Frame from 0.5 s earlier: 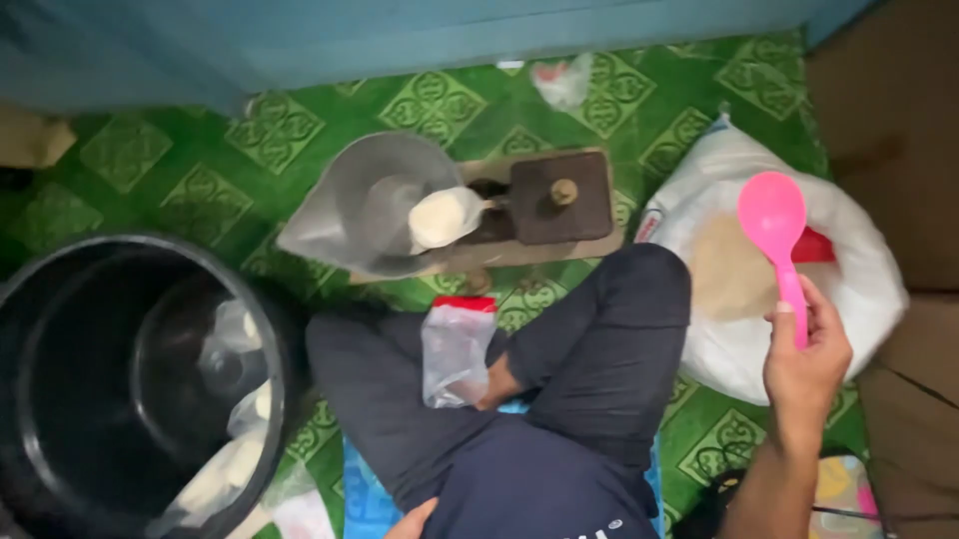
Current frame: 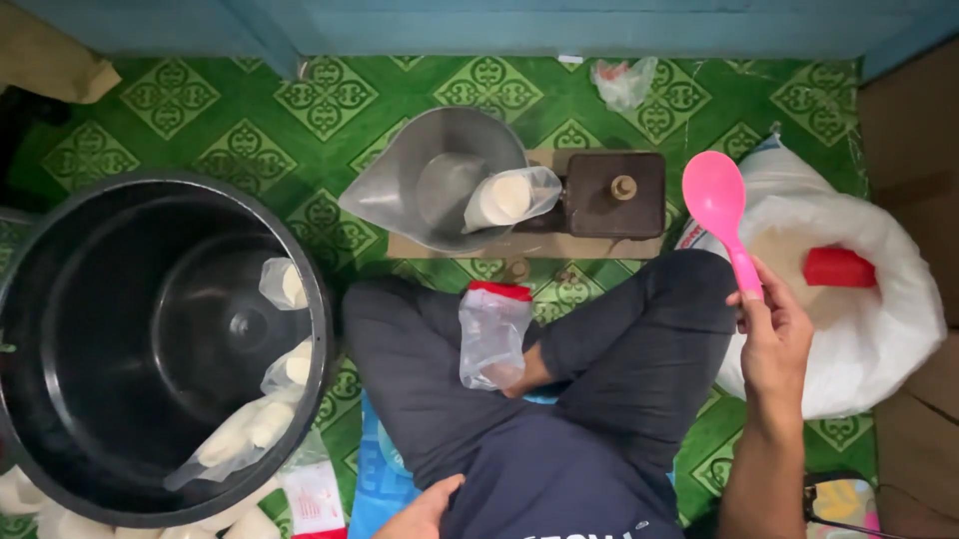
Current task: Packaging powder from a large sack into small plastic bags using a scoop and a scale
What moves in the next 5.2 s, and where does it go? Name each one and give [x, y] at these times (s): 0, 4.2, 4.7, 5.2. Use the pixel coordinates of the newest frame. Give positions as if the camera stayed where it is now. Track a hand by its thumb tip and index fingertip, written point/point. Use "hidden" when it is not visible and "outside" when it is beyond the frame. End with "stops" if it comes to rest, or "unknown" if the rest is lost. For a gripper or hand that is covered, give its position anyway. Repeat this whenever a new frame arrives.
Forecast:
pink plastic spoon: [730, 235] [599, 193] stops
right hand: [747, 289]/[750, 258] [639, 201]/[632, 182] [629, 197]/[627, 181] [633, 195]/[628, 181]

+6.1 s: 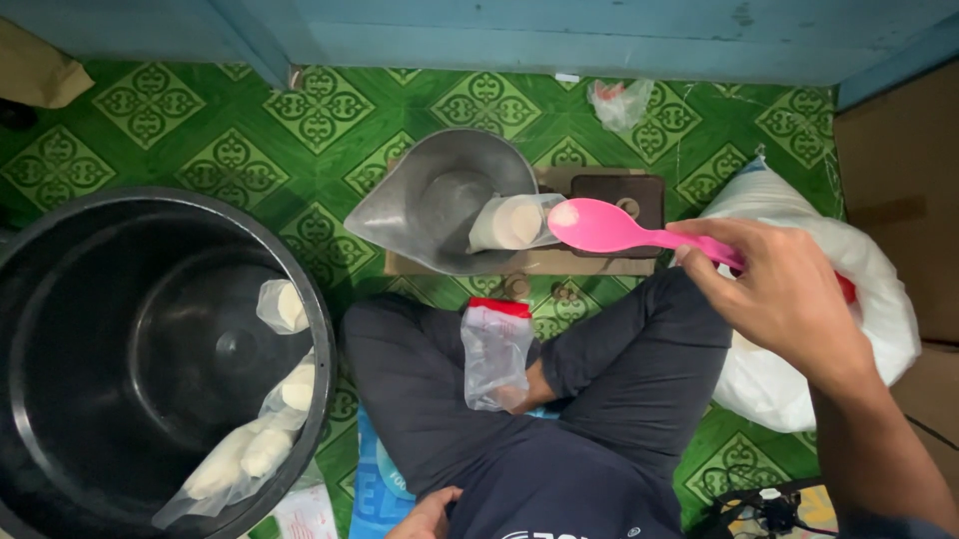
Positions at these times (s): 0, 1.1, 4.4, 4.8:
pink plastic spoon: [641, 237] [611, 240] [772, 326] [772, 326]
left hand: [462, 491]/[476, 511] [464, 494]/[479, 512] [462, 494]/[464, 485] [465, 510]/[471, 496]
right hand: [686, 250]/[674, 234] [644, 249]/[639, 231] [588, 205]/[585, 180] [564, 207]/[560, 196]

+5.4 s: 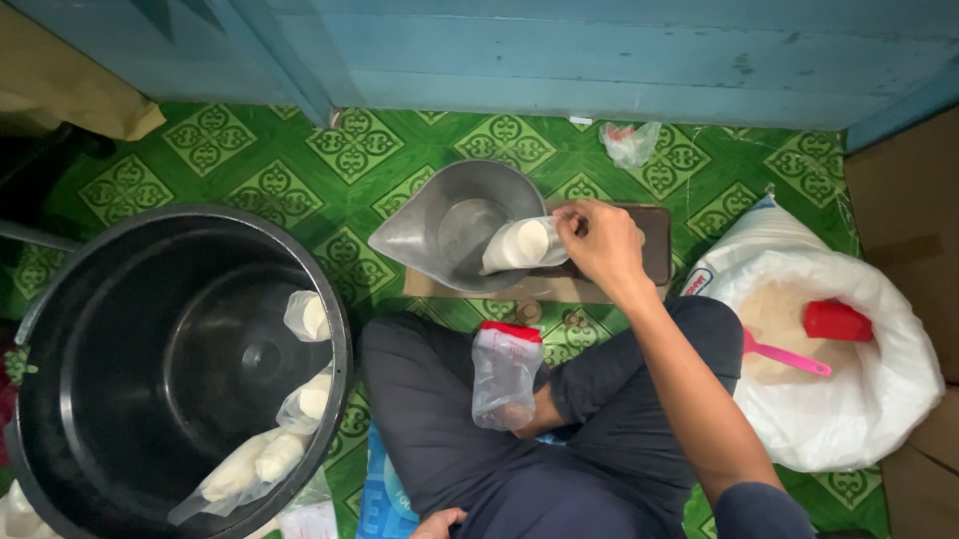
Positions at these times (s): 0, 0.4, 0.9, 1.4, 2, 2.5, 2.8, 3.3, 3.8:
small plastic bag of powder: [521, 244] [523, 244] [530, 245] [517, 255] [673, 373] [755, 401] [759, 408] [728, 397] [714, 405]
right hand: [568, 223]/[556, 217] [570, 217]/[556, 211] [565, 220]/[556, 209] [538, 227]/[528, 219] [704, 327]/[696, 317] [825, 375]/[820, 359] [904, 407]/[850, 345] [639, 451]/[664, 372] [641, 439]/[676, 379]

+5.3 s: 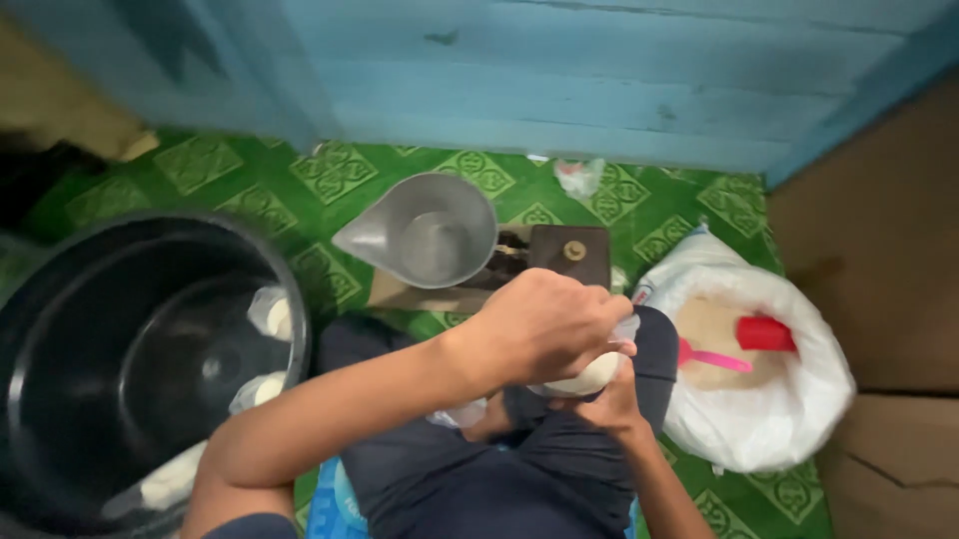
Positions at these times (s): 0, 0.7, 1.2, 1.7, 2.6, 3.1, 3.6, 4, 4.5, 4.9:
small plastic bag of powder: [587, 373] [266, 350] [146, 291] [226, 293] [255, 271] stops
red-topped pack of plastic bags: [462, 413] [462, 413] [462, 413] [462, 413] [462, 413] [462, 413] [474, 365] [491, 362] [501, 365] [500, 368]
left hand: [620, 347]/[605, 315] [282, 303]/[265, 313] [138, 247]/[120, 283] [205, 258]/[211, 272] [113, 252]/[150, 275] [300, 409]/[317, 392] [455, 375]/[455, 367] [494, 371]/[494, 361] [524, 388]/[526, 374] [531, 391]/[534, 376]
right hand: [545, 399]/[574, 354] [441, 341]/[433, 305] [524, 351]/[535, 355] [571, 368]/[575, 359] [542, 373]/[545, 367] [510, 371]/[520, 369] [494, 388]/[501, 360] [522, 398]/[505, 378] [511, 387]/[507, 379] [507, 380]/[507, 377]

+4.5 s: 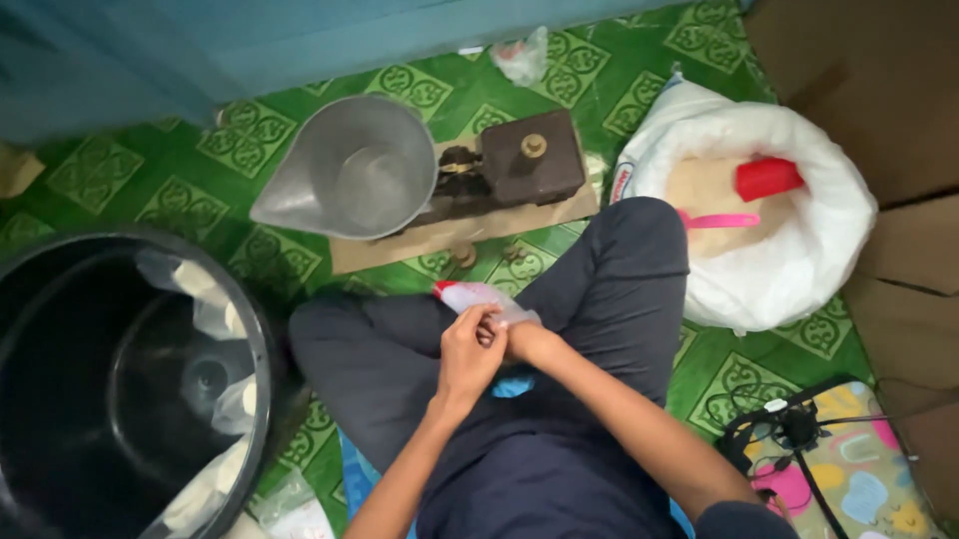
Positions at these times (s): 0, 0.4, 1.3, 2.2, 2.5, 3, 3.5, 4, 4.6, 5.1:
pink plastic spoon: [710, 222] [710, 222] [710, 222] [710, 222] [710, 222] [710, 222] [710, 222] [699, 225] [747, 233] [729, 205]
red-topped pack of plastic bags: [479, 304] [480, 307] [520, 296] [505, 314] [500, 306] stops
clear empty plastic bag: hidden hidden [544, 275] [648, 262] [609, 279] [646, 266] [665, 190] [688, 185] [694, 169] [707, 164]
left hand: [500, 327]/[498, 312] [509, 327]/[508, 311] [527, 273]/[526, 260] [494, 317]/[489, 297] [629, 323]/[608, 296] [664, 286]/[646, 285] [681, 239]/[698, 252] [675, 200]/[691, 173] [682, 183]/[694, 149] [682, 175]/[695, 137]
right hand: [493, 325]/[487, 318] [488, 319]/[487, 316] [555, 290]/[552, 286] [704, 245]/[713, 248] [624, 301]/[638, 300] [679, 285]/[686, 283] [702, 249]/[712, 257] [705, 219]/[705, 211] [758, 259]/[753, 249] [741, 228]/[733, 215]

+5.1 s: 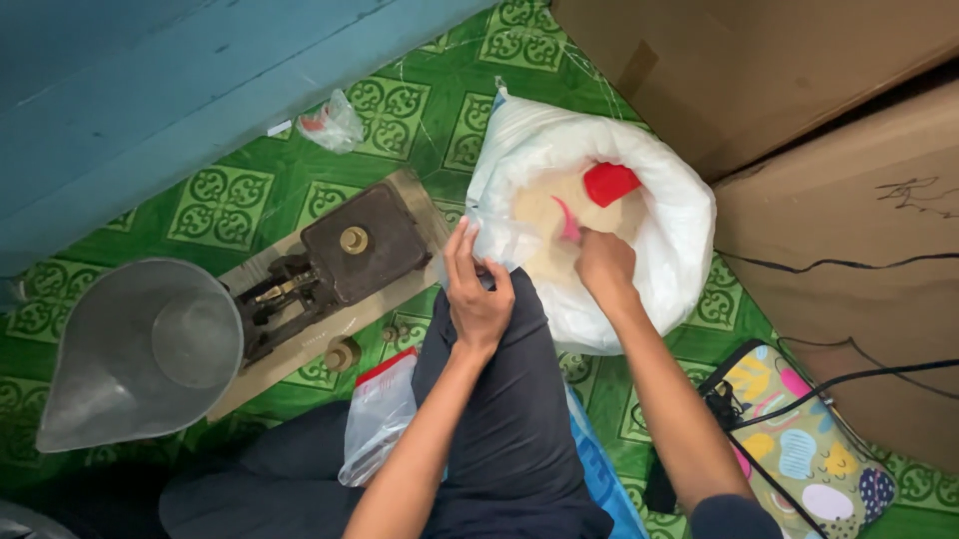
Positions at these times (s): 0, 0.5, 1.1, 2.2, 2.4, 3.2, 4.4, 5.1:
pink plastic spoon: [574, 231] [587, 265] [554, 270] [554, 270] [573, 269] [600, 263] [602, 254] [548, 243]
clear empty plastic bag: [501, 244] [477, 233] [475, 250] [462, 252] [447, 261] [466, 231] [494, 231] [495, 228]
left hand: [483, 259]/[476, 224] [460, 254]/[438, 210] [466, 276]/[471, 220] [491, 286]/[511, 245] [502, 267]/[516, 227] [521, 249]/[524, 209] [523, 256]/[543, 217] [527, 254]/[539, 214]
right hand: [591, 253]/[582, 237] [607, 283]/[601, 277] [515, 244]/[539, 202] [545, 240]/[541, 232] [581, 255]/[593, 242] [620, 282]/[621, 275] [621, 262]/[634, 251] [565, 241]/[574, 242]

